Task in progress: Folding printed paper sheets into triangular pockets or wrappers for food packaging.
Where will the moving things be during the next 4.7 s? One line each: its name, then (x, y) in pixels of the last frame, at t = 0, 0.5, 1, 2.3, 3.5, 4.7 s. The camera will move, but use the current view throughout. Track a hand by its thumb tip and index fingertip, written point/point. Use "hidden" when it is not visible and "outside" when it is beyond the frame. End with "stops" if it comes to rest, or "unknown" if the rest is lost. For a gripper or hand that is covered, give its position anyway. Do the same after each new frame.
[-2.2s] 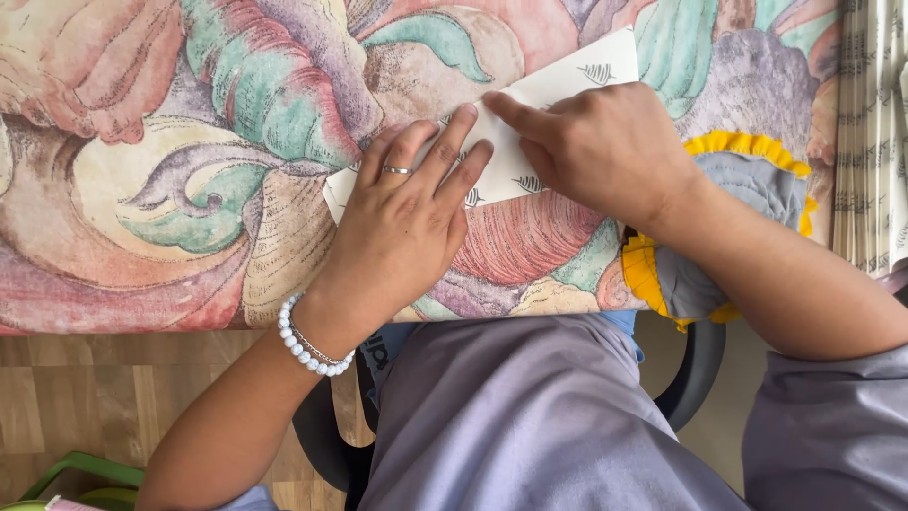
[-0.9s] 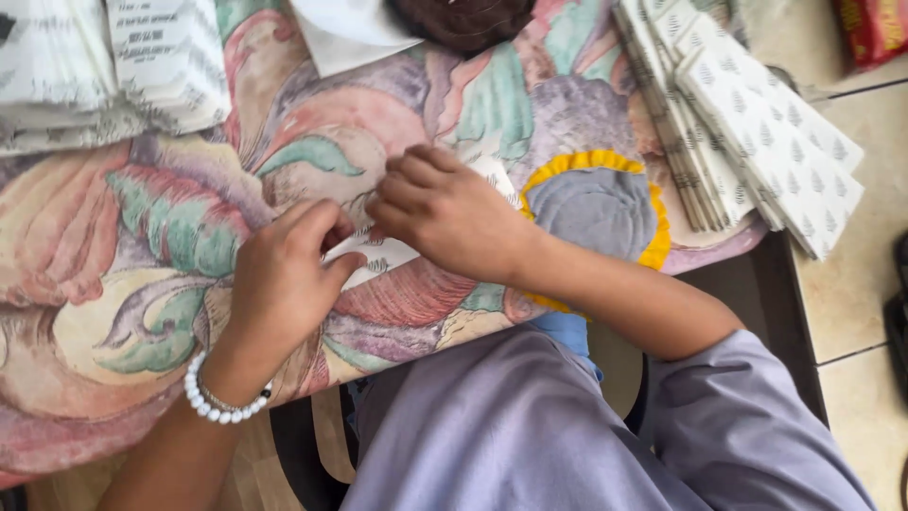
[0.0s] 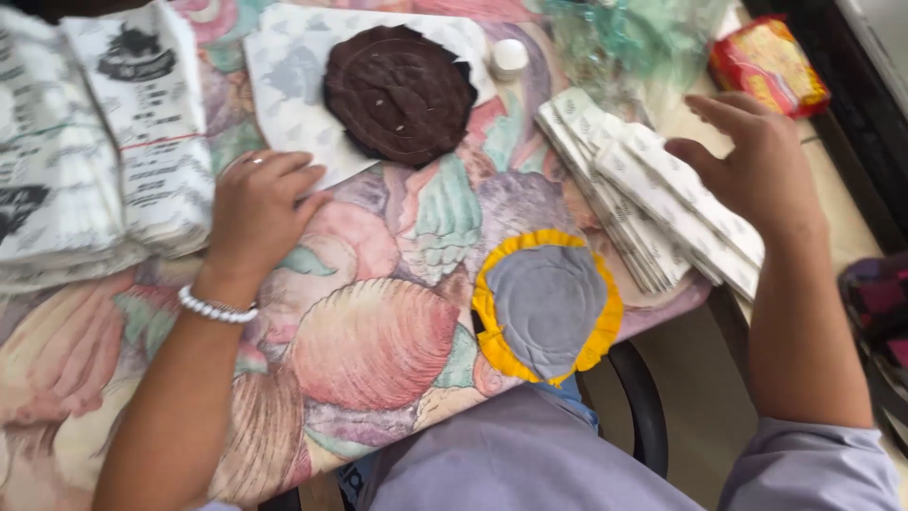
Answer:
leaf-print paper sheet with logo: (333, 92) (331, 100) (321, 97) (317, 61) (260, 246) (295, 249)
left hand: (324, 198)/(325, 171) (297, 157)/(272, 146) (315, 181)/(309, 166) (252, 117)/(250, 116) (176, 316)/(173, 278) (229, 298)/(211, 284)
right hand: (668, 146)/(689, 101) (316, 161)/(336, 154) (333, 122)/(320, 76) (331, 89)/(341, 5) (358, 202)/(354, 155) (405, 195)/(409, 130)

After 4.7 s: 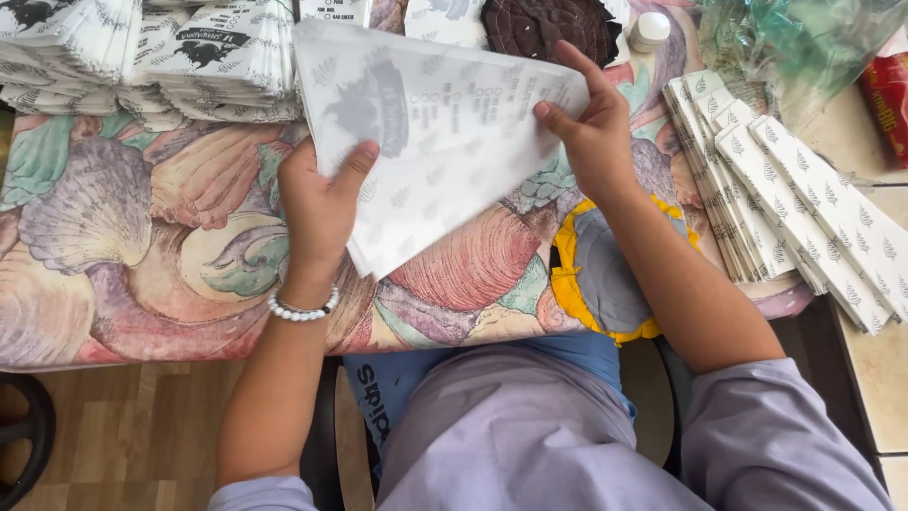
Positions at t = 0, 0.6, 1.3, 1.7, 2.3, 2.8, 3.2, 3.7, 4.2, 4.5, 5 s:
leaf-print paper sheet with logo: (426, 135) (423, 122) (426, 129) (423, 117) (433, 116) (423, 110) (413, 119) (446, 223) (446, 230) (444, 227) (438, 223)
left hand: (373, 144)/(359, 134) (354, 145)/(344, 129) (340, 142)/(332, 129) (334, 143)/(330, 120) (346, 149)/(340, 128) (355, 152)/(350, 133) (354, 156)/(354, 139) (330, 193)/(279, 157) (368, 162)/(371, 162) (369, 160)/(371, 166) (357, 157)/(368, 162)
right hand: (535, 111)/(558, 50) (532, 113)/(573, 39) (527, 121)/(567, 47) (530, 123)/(559, 54) (532, 131)/(551, 69) (550, 71)/(587, 2) (442, 58)/(444, 55) (425, 145)/(418, 141) (422, 162)/(420, 158) (433, 158)/(430, 156) (432, 158)/(429, 156)

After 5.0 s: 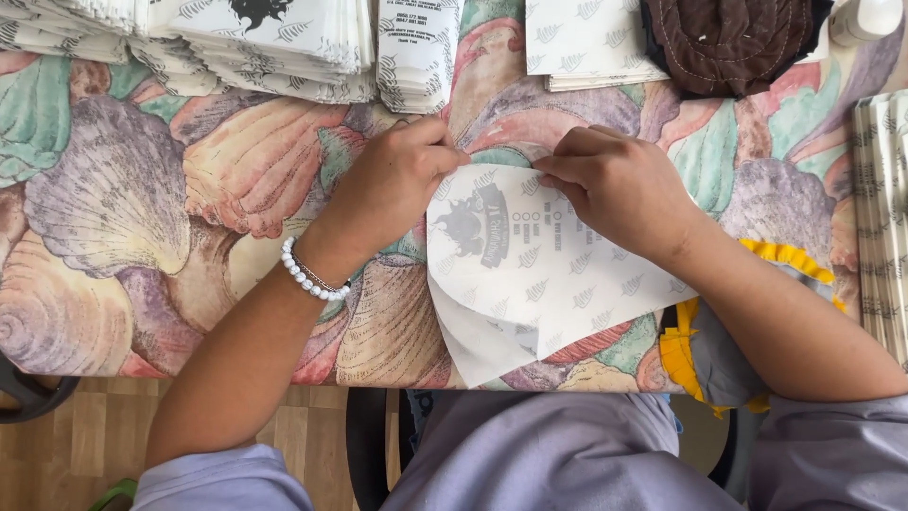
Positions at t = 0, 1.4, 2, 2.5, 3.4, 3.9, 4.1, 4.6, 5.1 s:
leaf-print paper sheet with logo: (542, 263) (545, 262) (544, 268) (544, 267) (552, 275) (559, 271) stops
left hand: (449, 164)/(461, 170) (439, 159)/(459, 167) (445, 160)/(453, 165) (457, 170)/(460, 175) (486, 214)/(504, 182) (495, 229)/(512, 180) (495, 227)/(510, 181) (491, 231)/(529, 180) (498, 229)/(542, 186)
right hand: (545, 176)/(540, 171) (572, 183)/(554, 179) (568, 183)/(545, 173) (565, 187)/(543, 185) (572, 186)/(506, 176) (645, 182)/(600, 175) (660, 193)/(617, 181) (664, 217)/(616, 197) (661, 214)/(596, 189)

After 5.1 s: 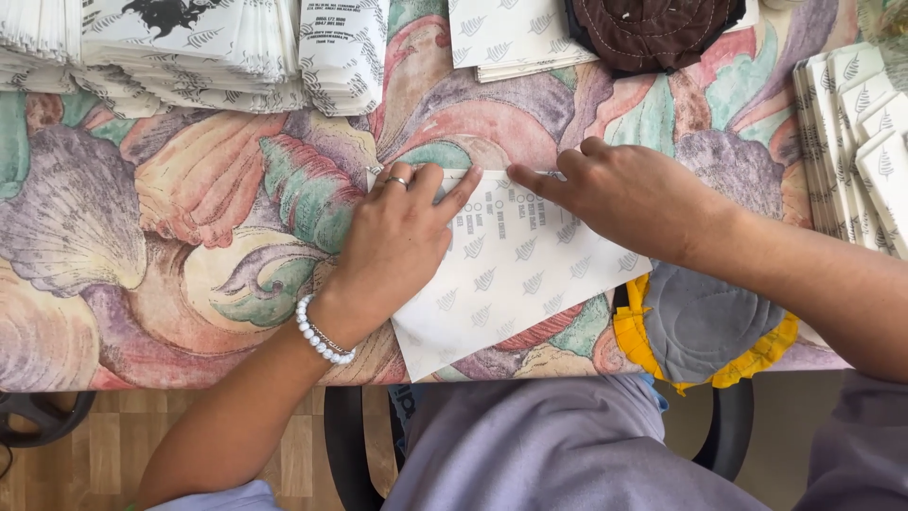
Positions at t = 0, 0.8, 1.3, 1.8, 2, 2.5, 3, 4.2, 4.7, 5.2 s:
leaf-print paper sheet with logo: (504, 255) (498, 259) (496, 257) (490, 264) (485, 266) (483, 268) (489, 269) (514, 200) (458, 274) (514, 258)
left hand: (440, 221)/(476, 175) (436, 212)/(470, 172) (438, 216)/(454, 177) (434, 222)/(445, 180) (427, 224)/(440, 180) (434, 225)/(452, 184) (451, 221)/(462, 179) (434, 222)/(415, 202) (366, 471)/(346, 262) (398, 254)/(387, 220)
right hand: (594, 193)/(529, 173) (674, 177)/(661, 198) (586, 205)/(570, 191) (497, 192)/(494, 184) (588, 205)/(573, 201) (502, 194)/(492, 189) (500, 194)/(492, 191) (600, 253)/(604, 116) (566, 261)/(550, 137) (525, 214)/(467, 169)

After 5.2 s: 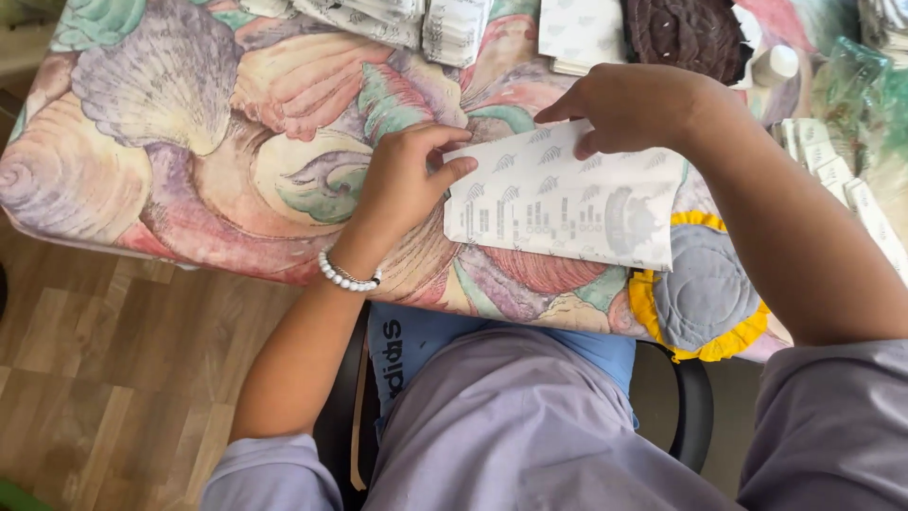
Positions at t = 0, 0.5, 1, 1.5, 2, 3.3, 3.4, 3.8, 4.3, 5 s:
leaf-print paper sheet with logo: (567, 192) (542, 176) (554, 175) (547, 185) (553, 176) (561, 196) (561, 198) (559, 200) (549, 201) (549, 206)
left hand: (474, 164)/(470, 136) (439, 160)/(449, 133) (434, 159)/(449, 148) (434, 144)/(444, 143) (428, 152)/(433, 145) (439, 236)/(452, 233) (447, 241)/(450, 237) (445, 240)/(447, 242) (448, 243)/(445, 245) (448, 249)/(458, 239)
right hand: (585, 154)/(538, 117) (529, 165)/(537, 155) (507, 261)/(507, 243) (650, 169)/(667, 116) (626, 171)/(648, 124) (497, 262)/(490, 242) (495, 266)/(492, 244) (496, 249)/(481, 241) (519, 245)/(504, 239) (544, 243)/(531, 239)

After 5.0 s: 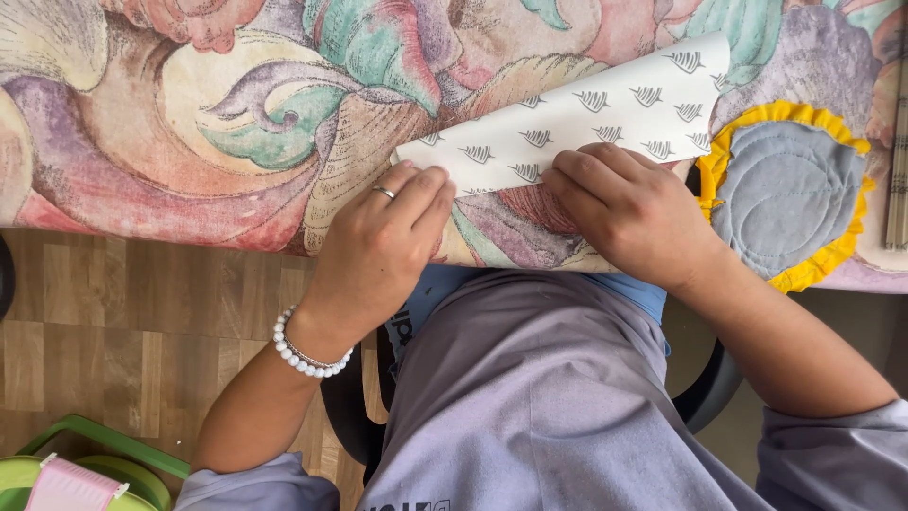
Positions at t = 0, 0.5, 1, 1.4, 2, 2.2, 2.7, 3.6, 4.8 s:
left hand: (438, 199)/(450, 184) (444, 210)/(463, 195) (444, 206)/(461, 193) (455, 195)/(468, 185) (435, 195)/(463, 172) (431, 194)/(460, 179) (442, 191)/(457, 184) (415, 195)/(505, 154) (469, 176)/(517, 137)
right hand: (567, 178)/(550, 173) (576, 187)/(557, 175) (624, 172)/(608, 172) (544, 189)/(547, 188) (615, 177)/(594, 173) (631, 171)/(609, 171) (614, 169)/(598, 168) (743, 42)/(703, 29) (649, 151)/(642, 157)

